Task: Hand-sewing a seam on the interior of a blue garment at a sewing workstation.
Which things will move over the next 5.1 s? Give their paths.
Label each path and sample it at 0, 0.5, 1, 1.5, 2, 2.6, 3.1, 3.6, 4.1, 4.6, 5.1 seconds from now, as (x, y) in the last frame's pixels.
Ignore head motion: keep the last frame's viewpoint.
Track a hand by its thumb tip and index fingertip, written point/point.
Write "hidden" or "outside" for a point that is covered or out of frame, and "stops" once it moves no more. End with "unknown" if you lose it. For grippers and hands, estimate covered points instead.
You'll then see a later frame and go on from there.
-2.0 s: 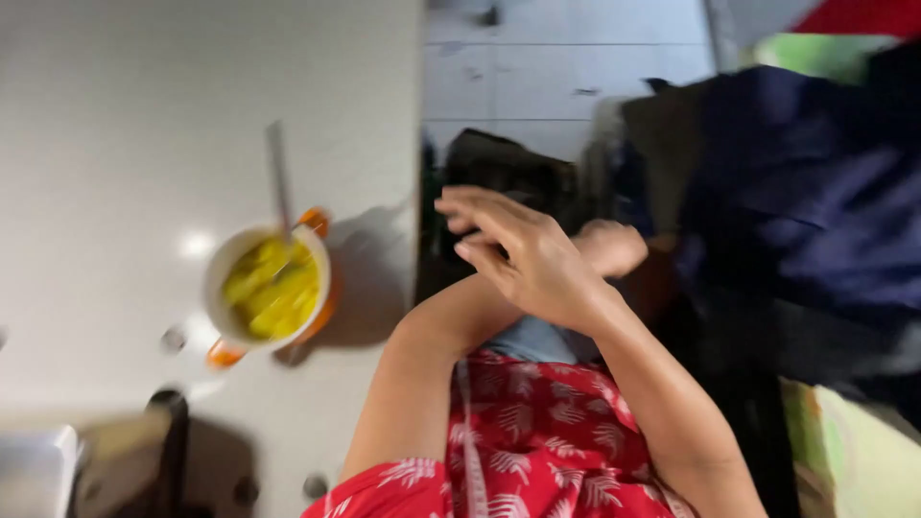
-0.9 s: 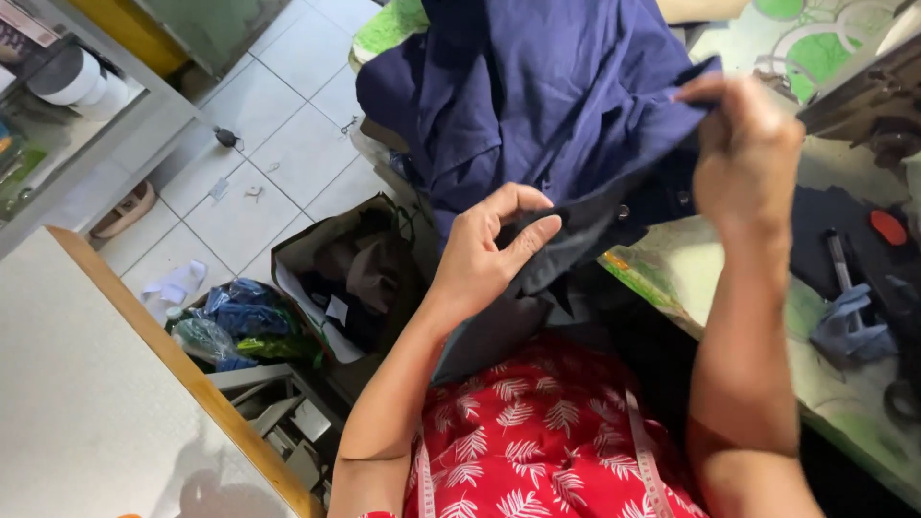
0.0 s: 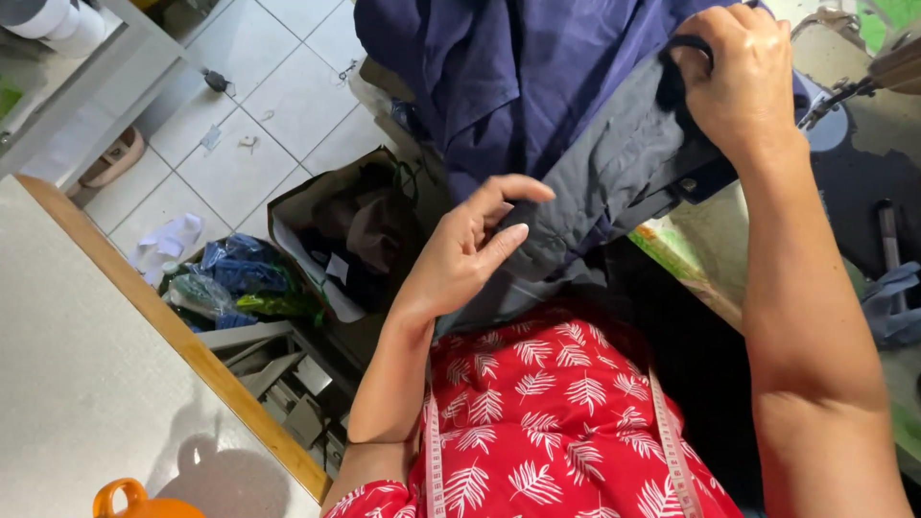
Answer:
navy blue garment with gray lining: (561, 115) (608, 95) (637, 80) (596, 100) (597, 105) (601, 110) (597, 109) (600, 107) (595, 105) (611, 60) (623, 13)
red-handled seam ripper: hidden (804, 203) (804, 203) (784, 185) (719, 223) (643, 266) (633, 266) (665, 262) (663, 254) (694, 214) (763, 22)
left hand: (527, 229)/(544, 199) (580, 269)/(583, 249) (586, 269)/(587, 253) (581, 258)/(595, 235) (580, 261)/(595, 230) (593, 257)/(580, 224) (553, 227)/(556, 224) (578, 232)/(553, 209) (551, 202)/(535, 212) (540, 157)/(542, 172) (564, 167)/(549, 74)
right hand: (682, 45)/(682, 33) (608, 245)/(605, 233) (856, 238)/(852, 216) (786, 204)/(779, 177) (710, 254)/(705, 242) (599, 257)/(601, 238) (592, 253)/(600, 242) (616, 250)/(624, 233) (617, 246)/(621, 232) (626, 204)/(632, 184) (726, 26)/outside

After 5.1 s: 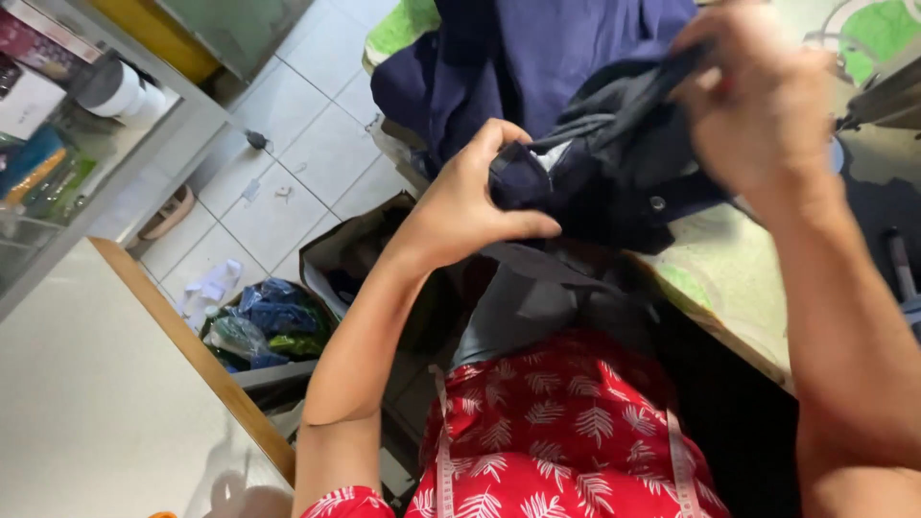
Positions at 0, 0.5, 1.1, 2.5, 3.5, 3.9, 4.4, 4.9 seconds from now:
navy blue garment with gray lining: (561, 115) (589, 74) (522, 67) (544, 76) (575, 57) (568, 78) (573, 72) (574, 86)
red-handled seam ripper: (722, 86) hidden hidden (750, 111) (748, 106) (755, 99) (750, 95) (746, 91)
left hand: (550, 221)/(533, 141) outside outside outside/(438, 7) (578, 80)/(567, 103) (595, 128)/(585, 145) (576, 105)/(590, 100) (598, 173)/(586, 182)
right hand: (696, 87)/(669, 57) (564, 104)/(547, 98) outside (701, 11)/(712, 24) (686, 82)/(685, 88) (685, 96)/(686, 93) (640, 145)/(636, 131) (679, 92)/(675, 91)

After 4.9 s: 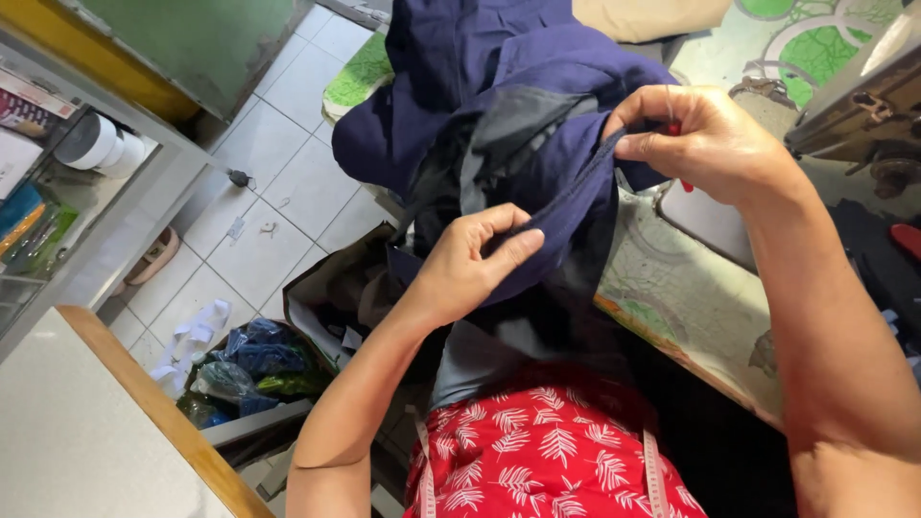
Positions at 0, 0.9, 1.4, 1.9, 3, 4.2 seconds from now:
navy blue garment with gray lining: (511, 144) (520, 145) (522, 151) (523, 159) (527, 165) (526, 171)
red-handled seam ripper: (678, 141) (661, 128) (683, 232) (633, 249) (624, 255) (614, 257)
left hand: (539, 230)/(531, 237) (584, 231)/(592, 214) (602, 239)/(605, 226) stops
right hand: (615, 143)/(611, 141) (630, 167)/(631, 136) (682, 241)/(654, 218) (642, 266)/(629, 247) (651, 277)/(624, 257) (630, 255)/(619, 253)

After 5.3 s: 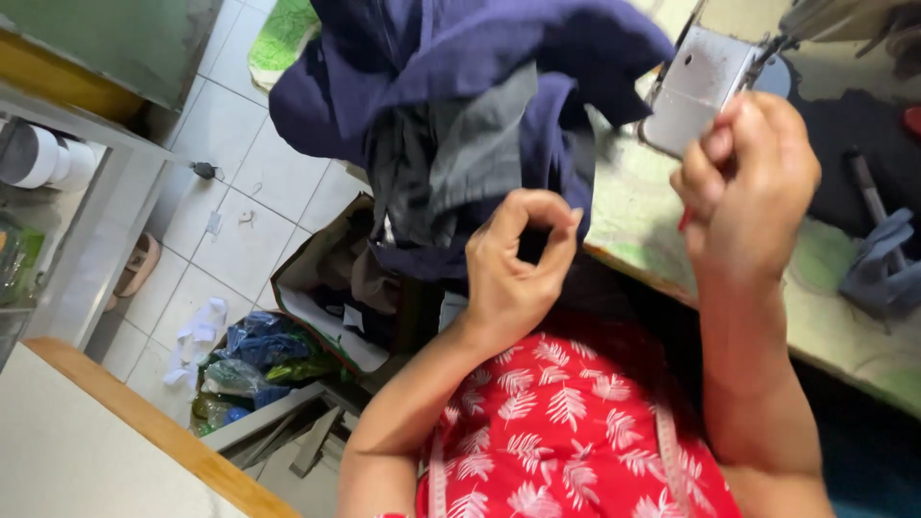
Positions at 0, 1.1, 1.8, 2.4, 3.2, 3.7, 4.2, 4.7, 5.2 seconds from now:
navy blue garment with gray lining: (460, 122) (476, 135) (474, 139) (475, 142) (471, 141) (466, 146) (461, 154) stops
red-handled seam ripper: (688, 213) (580, 238) (576, 242) (581, 229) (612, 231) (603, 244) (575, 254) (547, 258) (545, 255)
left hand: (567, 217)/(563, 219) (550, 230)/(546, 204) (550, 228)/(545, 205) (556, 230)/(547, 216) (554, 251)/(545, 218) (532, 255)/(535, 237) (538, 267)/(536, 267) (538, 271)/(539, 275) (542, 275)/(540, 279)
right hand: (671, 176)/(663, 175) (598, 247)/(585, 242) (597, 242)/(580, 236) (603, 236)/(590, 241) (585, 208)/(567, 168) (567, 250)/(571, 199) (587, 268)/(564, 228) (582, 265)/(557, 253) (575, 265)/(554, 253)

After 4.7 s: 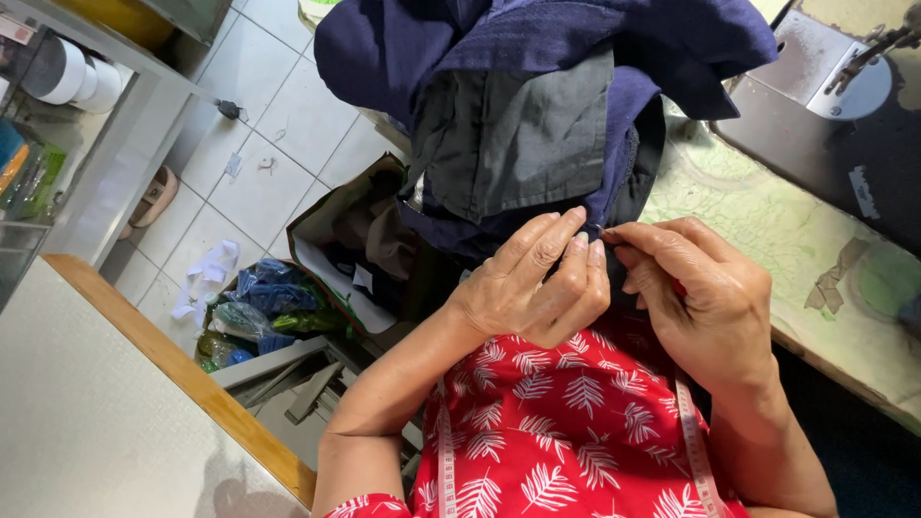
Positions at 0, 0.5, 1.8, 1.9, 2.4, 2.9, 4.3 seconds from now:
navy blue garment with gray lining: (532, 112) (532, 113) (532, 109) (528, 108) (550, 62) (562, 42) (544, 73)
red-handled seam ripper: (610, 236) (608, 233) (641, 218) (651, 214) (771, 240) (899, 267) (899, 267)
left hand: (599, 249)/(598, 254) (602, 253)/(598, 258) (621, 222)/(622, 212) (623, 220)/(626, 213) (630, 220)/(633, 219) (621, 220)/(616, 227) (608, 224)/(610, 233)
right hand: (639, 250)/(614, 234) (630, 249)/(611, 234) (652, 218)/(650, 214) (658, 214)/(658, 214) (745, 226)/(729, 217) (899, 233)/(917, 219) outside

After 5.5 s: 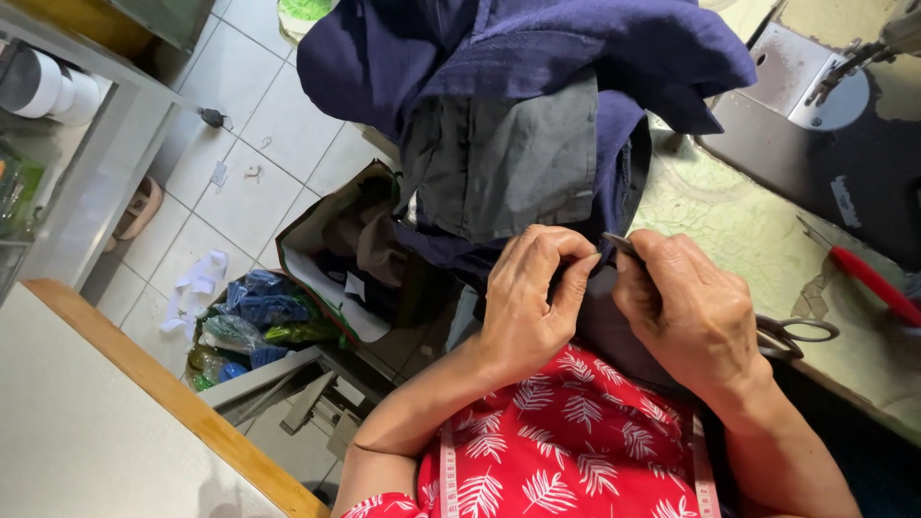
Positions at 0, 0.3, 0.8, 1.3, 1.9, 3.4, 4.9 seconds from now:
red-handled seam ripper: (868, 278) (868, 278) (868, 278) (868, 278) (868, 278) (681, 239) (644, 217)
dark metal scissors: (719, 305) (728, 312) (735, 342) (703, 331) (866, 387) hidden hidden
left hand: (587, 258)/(586, 255) (581, 259)/(580, 256) (589, 265)/(590, 268) (585, 274)/(584, 277) (599, 309)/(586, 322) (618, 216)/(628, 197) (614, 222)/(621, 201)
right hand: (630, 253)/(635, 245) (650, 269)/(640, 248) (627, 291)/(633, 268) (602, 287)/(604, 271) (751, 261)/(756, 242) (691, 253)/(688, 235) (660, 228)/(651, 216)

